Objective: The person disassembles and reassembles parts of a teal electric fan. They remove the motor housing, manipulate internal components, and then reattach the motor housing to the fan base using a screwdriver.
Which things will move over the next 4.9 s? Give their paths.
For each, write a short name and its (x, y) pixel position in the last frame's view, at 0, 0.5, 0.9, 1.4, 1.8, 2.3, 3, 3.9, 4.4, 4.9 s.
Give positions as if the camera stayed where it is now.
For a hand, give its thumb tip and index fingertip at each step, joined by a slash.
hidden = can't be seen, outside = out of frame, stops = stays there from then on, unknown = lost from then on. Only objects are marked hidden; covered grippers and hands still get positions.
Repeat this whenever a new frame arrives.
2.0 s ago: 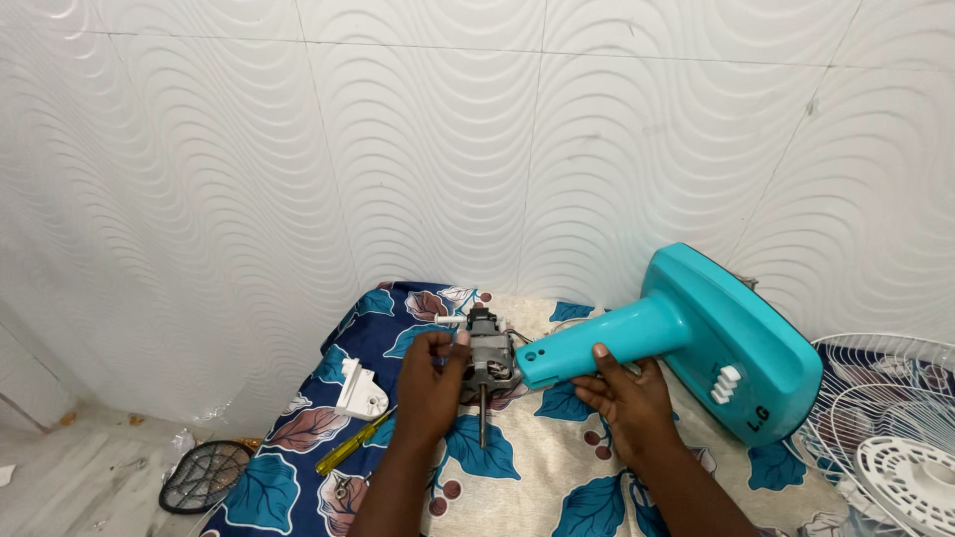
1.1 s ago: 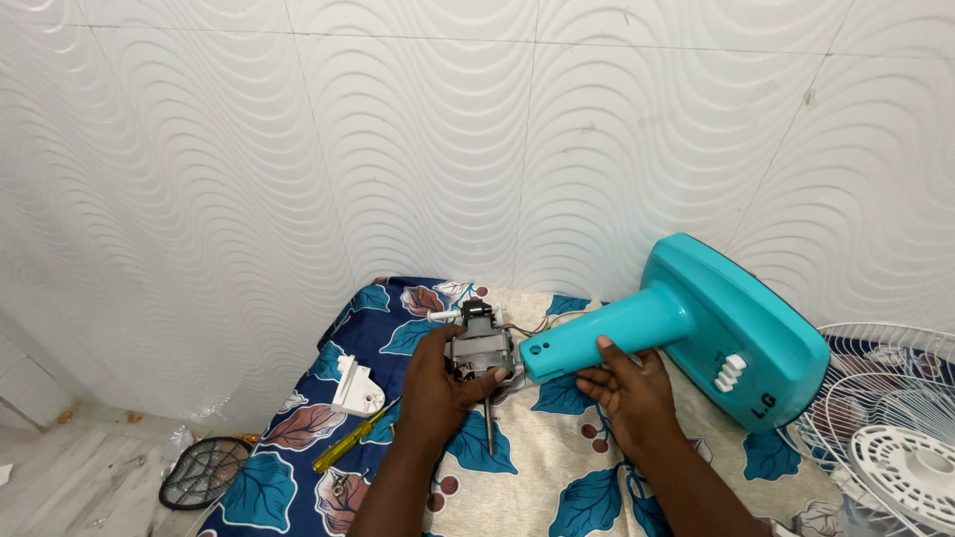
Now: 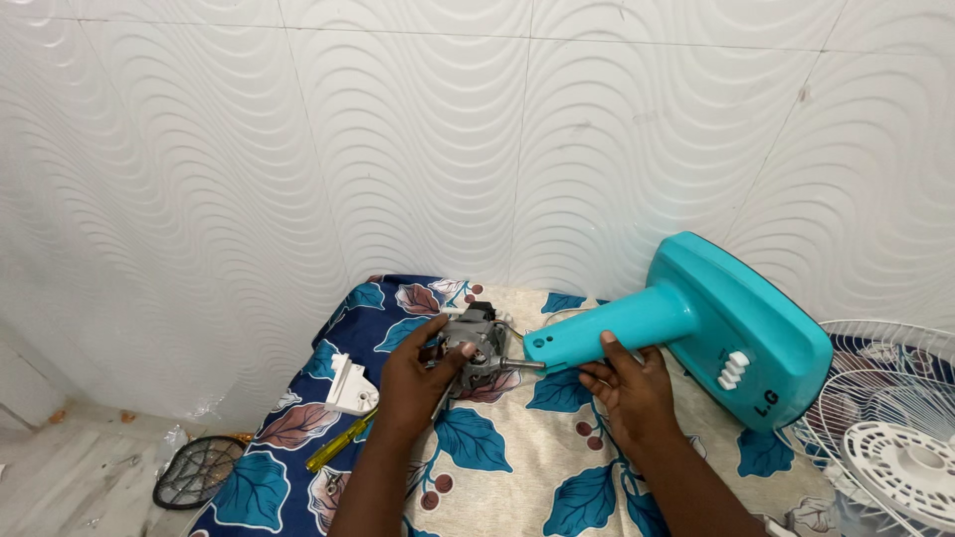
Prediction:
grey metal fan motor with shaft and wires: (475, 345) (474, 344) (479, 351) (482, 352) (485, 350) (469, 340) (438, 315) (473, 325) (473, 324) (482, 337)
left hand: (473, 348)/(449, 318) (483, 357)/(451, 334) (473, 359)/(457, 325) (499, 366)/(462, 330) (507, 359)/(464, 331) (491, 358)/(449, 318) (473, 337)/(411, 283) (492, 355)/(454, 299) (472, 366)/(479, 314) (479, 360)/(471, 303)

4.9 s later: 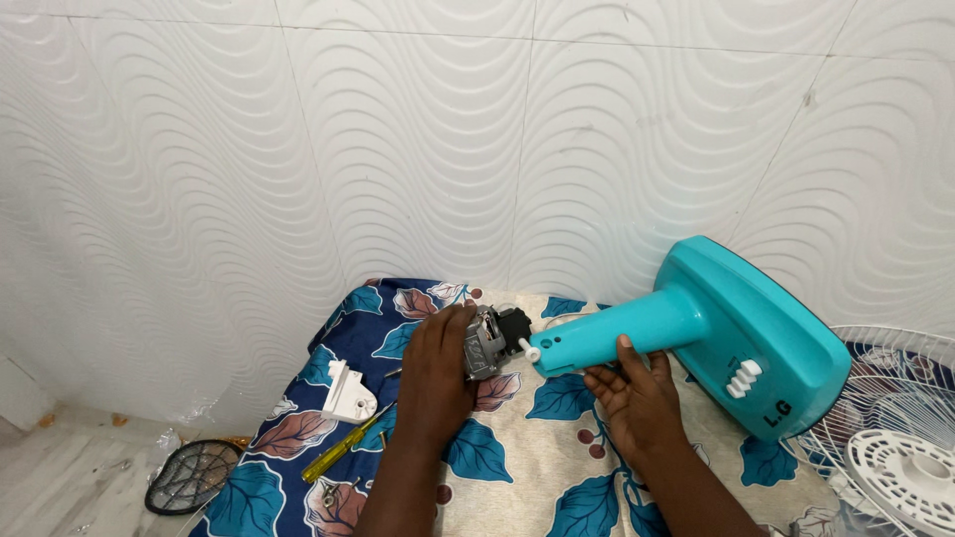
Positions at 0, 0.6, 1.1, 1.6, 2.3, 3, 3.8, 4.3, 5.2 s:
grey metal fan motor with shaft and wires: (483, 342) (481, 347) (480, 347) (479, 345) (476, 344) (433, 307) (439, 328) (456, 329) (483, 348)
left hand: (480, 366)/(473, 307) (500, 381)/(459, 312) (509, 382)/(457, 312) (486, 380)/(456, 307) (486, 377)/(456, 308) (445, 318)/(427, 301) (401, 310)/(440, 310) (419, 308)/(461, 316) (443, 319)/(480, 337)
right hand: (625, 339)/(629, 332) (625, 339)/(633, 333) (624, 340)/(631, 332) (626, 339)/(632, 332) (625, 339)/(630, 333) (625, 338)/(632, 331) (610, 347)/(627, 341) (567, 367)/(563, 394) (529, 399)/(523, 394)

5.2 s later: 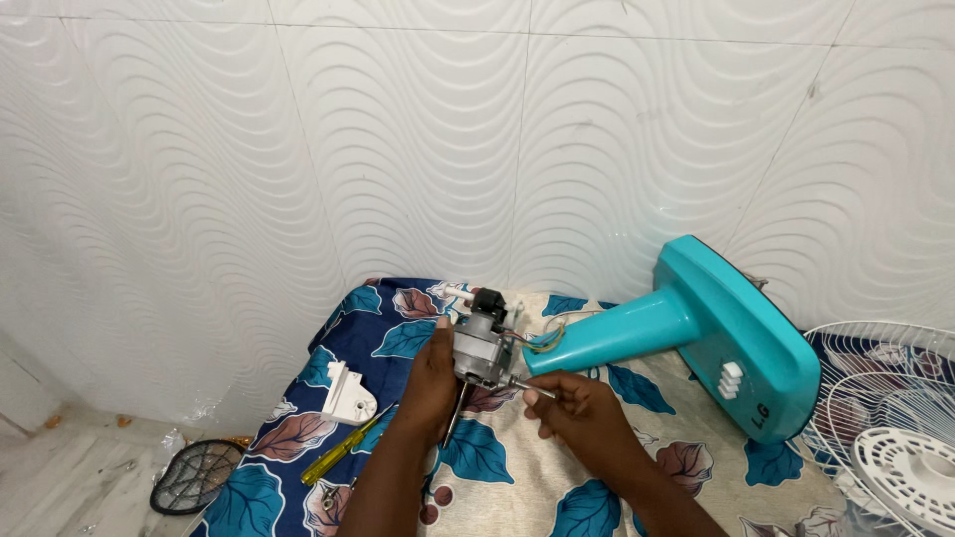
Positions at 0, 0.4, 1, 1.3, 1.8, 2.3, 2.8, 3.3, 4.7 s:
grey metal fan motor with shaft and wires: (482, 348) (482, 343) (496, 344) (496, 344) (497, 342) (494, 341) (497, 340) (497, 338) (501, 329)
left hand: (442, 319)/(479, 336) (447, 319)/(485, 335) (458, 332)/(487, 337) (458, 332)/(482, 333) (461, 329)/(480, 332) (456, 328)/(477, 331) (459, 325)/(477, 332) (454, 321)/(477, 331) (459, 329)/(470, 326)
right hand: (529, 398)/(523, 394) (547, 383)/(536, 386) (566, 370)/(555, 377) (565, 370)/(555, 375) (563, 371)/(556, 367) (562, 373)/(555, 365) (564, 375)/(565, 366) (563, 374)/(563, 372) (564, 372)/(557, 400)

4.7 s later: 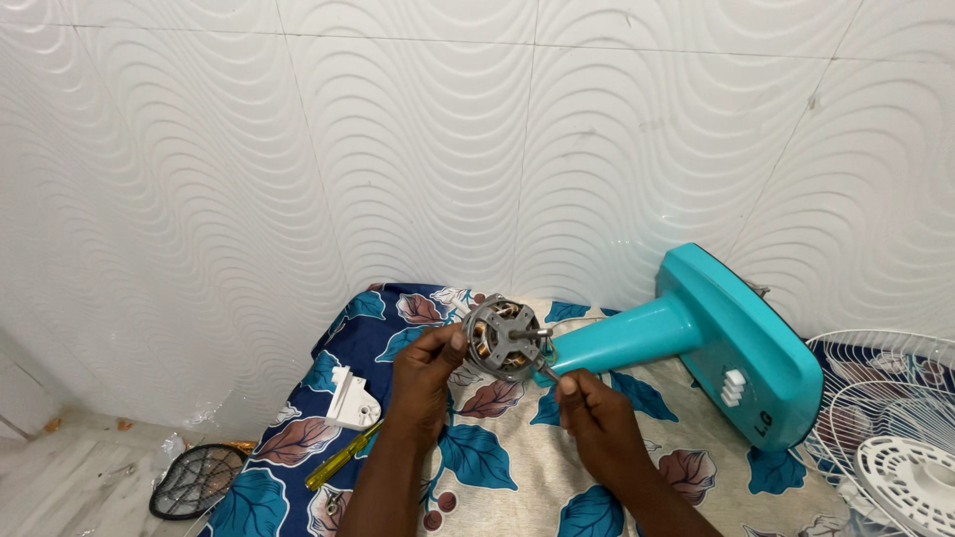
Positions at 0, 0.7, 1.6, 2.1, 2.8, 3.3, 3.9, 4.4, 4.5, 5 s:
grey metal fan motor with shaft and wires: (503, 337) (499, 340) (505, 338) (497, 340) (490, 342) (478, 354) (479, 356) (466, 348) (466, 348) (478, 351)
left hand: (461, 336)/(472, 334) (461, 336)/(474, 332) (478, 339)/(477, 317) (514, 369)/(481, 307) (500, 349)/(459, 309) (438, 328)/(463, 324) (441, 329)/(460, 318) (419, 325)/(445, 312) (419, 324)/(446, 311) (431, 327)/(453, 314)
right hand: (565, 380)/(558, 407) (565, 377)/(560, 412) (550, 392)/(555, 413) (538, 399)/(548, 418) (515, 417)/(522, 415) (530, 396)/(538, 426) (572, 358)/(567, 390) (521, 400)/(530, 406) (513, 406)/(524, 402) (492, 426)/(511, 432)

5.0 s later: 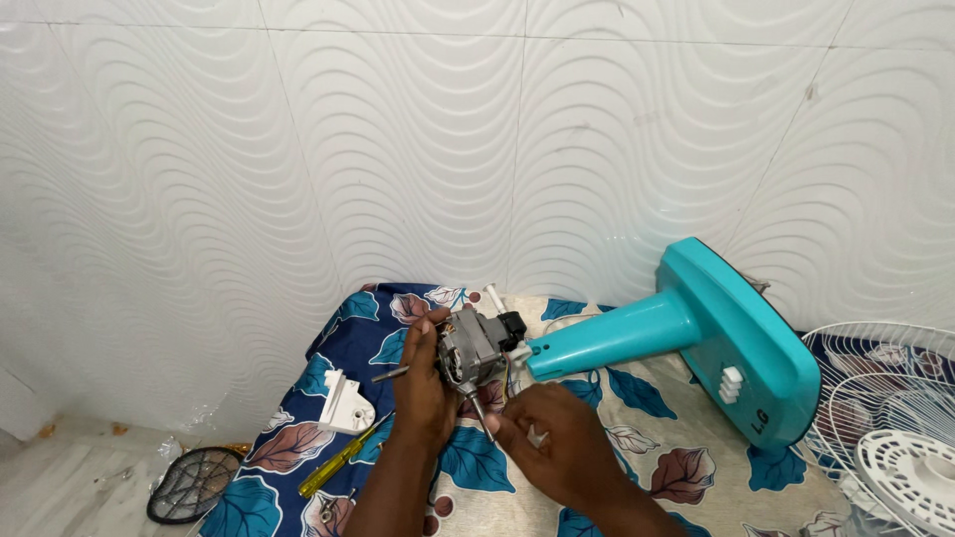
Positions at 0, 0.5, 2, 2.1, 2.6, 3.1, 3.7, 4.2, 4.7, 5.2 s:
grey metal fan motor with shaft and wires: (473, 348) (475, 343) (459, 323) (465, 326) (478, 332) (485, 338) (487, 347) (486, 348) (482, 348) (478, 339)
left hand: (424, 324)/(447, 310) (426, 319)/(455, 306) (463, 334)/(430, 305) (481, 342)/(440, 307) (502, 357)/(458, 312) (430, 336)/(471, 307) (458, 334)/(463, 325) (463, 344)/(467, 329) (451, 337)/(455, 337) (444, 333)/(446, 326)
right hand: (488, 425)/(508, 430) (487, 420)/(492, 440) (576, 346)/(560, 366) (562, 352)/(542, 366) (517, 384)/(508, 401) (529, 381)/(517, 396) (528, 387)/(518, 396) stops

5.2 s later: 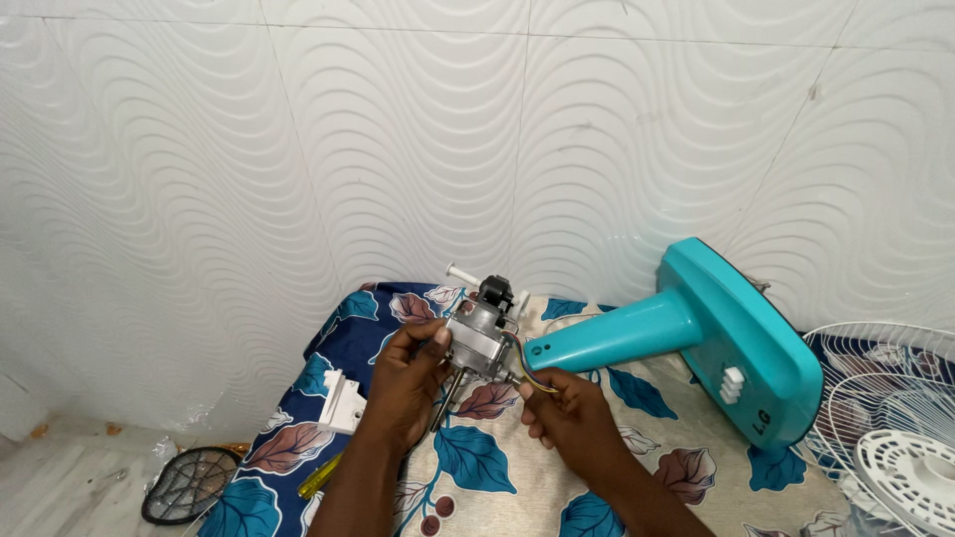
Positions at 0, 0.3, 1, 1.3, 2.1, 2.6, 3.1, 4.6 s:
right hand: (525, 390)/(517, 395) (522, 390)/(517, 393) (522, 388)/(516, 403) (529, 383)/(522, 397) (530, 385)/(520, 395) (518, 385)/(517, 385) (519, 384)/(518, 384) (533, 384)/(532, 364)

